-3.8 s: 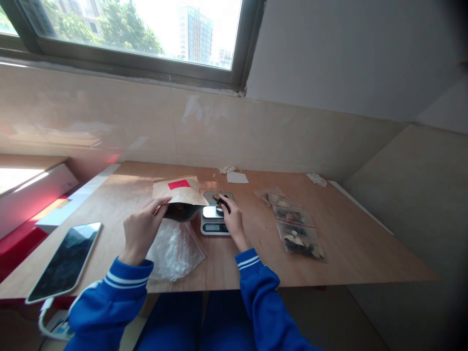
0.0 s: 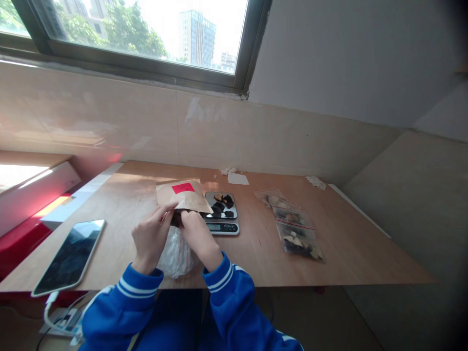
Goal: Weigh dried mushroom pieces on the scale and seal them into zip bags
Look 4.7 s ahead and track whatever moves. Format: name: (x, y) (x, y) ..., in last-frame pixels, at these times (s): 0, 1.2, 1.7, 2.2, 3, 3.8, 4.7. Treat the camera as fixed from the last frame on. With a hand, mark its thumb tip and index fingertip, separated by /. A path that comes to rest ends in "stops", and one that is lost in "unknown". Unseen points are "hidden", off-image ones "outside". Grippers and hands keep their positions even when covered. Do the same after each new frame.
brown paper pouch with red label: (183, 197) (184, 196) (184, 197) (181, 203) (180, 197) (170, 187) (168, 182)
left hand: (172, 210)/(174, 203) (174, 207)/(176, 200) (175, 212)/(177, 205) (172, 222)/(175, 214) (169, 209)/(170, 203) (155, 171)/(153, 164) (153, 192)/(146, 190)
right hand: (182, 220)/(175, 214) (233, 209)/(227, 205) (187, 223)/(178, 214) unknown

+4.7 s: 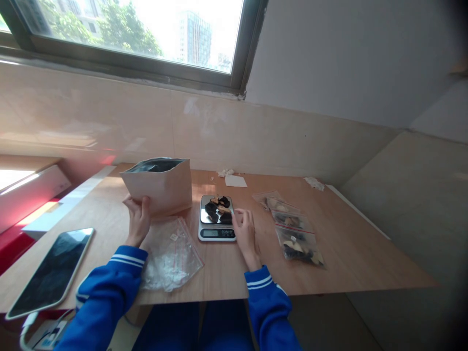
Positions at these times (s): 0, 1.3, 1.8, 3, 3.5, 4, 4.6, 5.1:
clear zip bag with red seal: hidden hidden hidden (190, 232) (186, 228) (188, 221) (186, 222) (185, 222)
bunch of dried mushroom pieces: (218, 210) (218, 210) (218, 210) (218, 210) (218, 210) (218, 210) (208, 206) (215, 207)
left hand: (145, 198)/(137, 196) (147, 206)/(138, 204) (150, 207)/(134, 202) (195, 237)/(190, 248) (177, 220)/(174, 235) (184, 218)/(179, 233) (185, 219)/(179, 233) (181, 219)/(180, 233)
right hand: (236, 216)/(235, 213) (241, 221)/(234, 213) (244, 220)/(238, 214) (216, 231)/(211, 233) (224, 222)/(222, 234) (231, 218)/(233, 219) (208, 210)/(211, 216) (213, 220)/(212, 215)

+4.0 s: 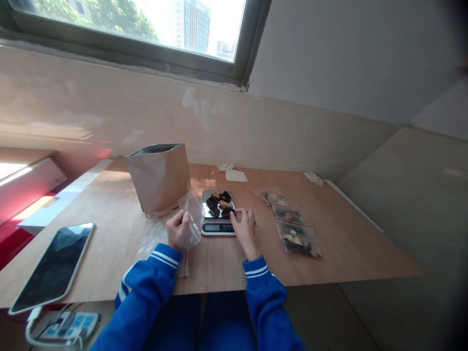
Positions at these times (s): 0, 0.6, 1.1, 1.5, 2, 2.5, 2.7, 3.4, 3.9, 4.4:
right hand: (233, 213)/(234, 214) (212, 205)/(214, 211) (215, 215)/(214, 210) (215, 214)/(214, 214) (202, 208)/(200, 205) (210, 210)/(207, 200) (211, 209)/(208, 203) (195, 205)/(195, 202) (222, 204)/(223, 195) (225, 203)/(223, 200)

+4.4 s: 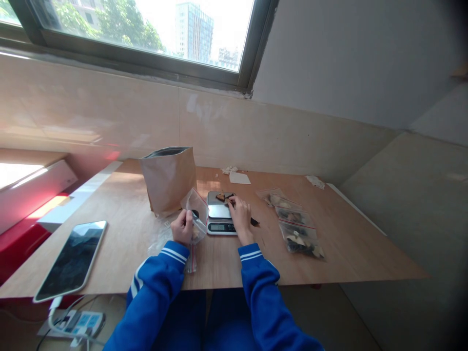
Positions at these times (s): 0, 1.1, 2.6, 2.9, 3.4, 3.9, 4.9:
clear zip bag with red seal: (195, 214) (192, 217) (194, 220) (194, 220) (189, 212) (204, 215) (217, 229)
bunch of dried mushroom pieces: (224, 198) (198, 204) (195, 216) (195, 218) (187, 214) (203, 215) (221, 236)
left hand: (189, 212)/(188, 225) (185, 208)/(186, 222) (185, 209)/(185, 222) (185, 210)/(185, 223) (176, 207)/(176, 222) (196, 208)/(193, 220) (219, 224)/(225, 236)
right hand: (230, 203)/(228, 201) (193, 192)/(194, 191) (199, 209)/(197, 208) (198, 204)/(192, 205) (220, 196)/(215, 192) (214, 188)/(213, 182) (230, 216)/(222, 215)

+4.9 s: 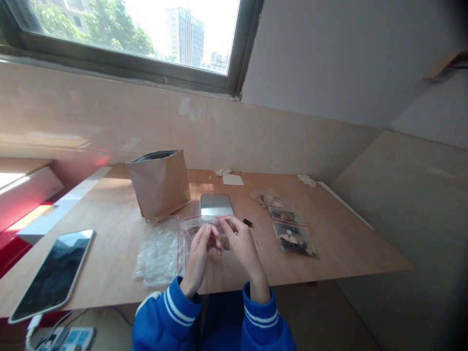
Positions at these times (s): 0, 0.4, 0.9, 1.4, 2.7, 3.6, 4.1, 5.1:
clear zip bag with red seal: (208, 233) (220, 232) (219, 244) stops
bunch of dried mushroom pieces: (212, 240) (220, 236) (219, 250) stops
left hand: (210, 227)/(216, 239) (200, 227)/(202, 221) (197, 225)/(203, 228) (197, 224)/(201, 229) (197, 229)/(199, 230) (201, 230)/(200, 230) (202, 230)/(201, 229) (205, 233)/(203, 232)
right hand: (221, 218)/(214, 218) (247, 222)/(234, 219) (245, 225)/(233, 229) (245, 228)/(236, 238) (245, 230)/(239, 229) (240, 230)/(237, 230) (236, 231)/(233, 230) (234, 234)/(231, 232)

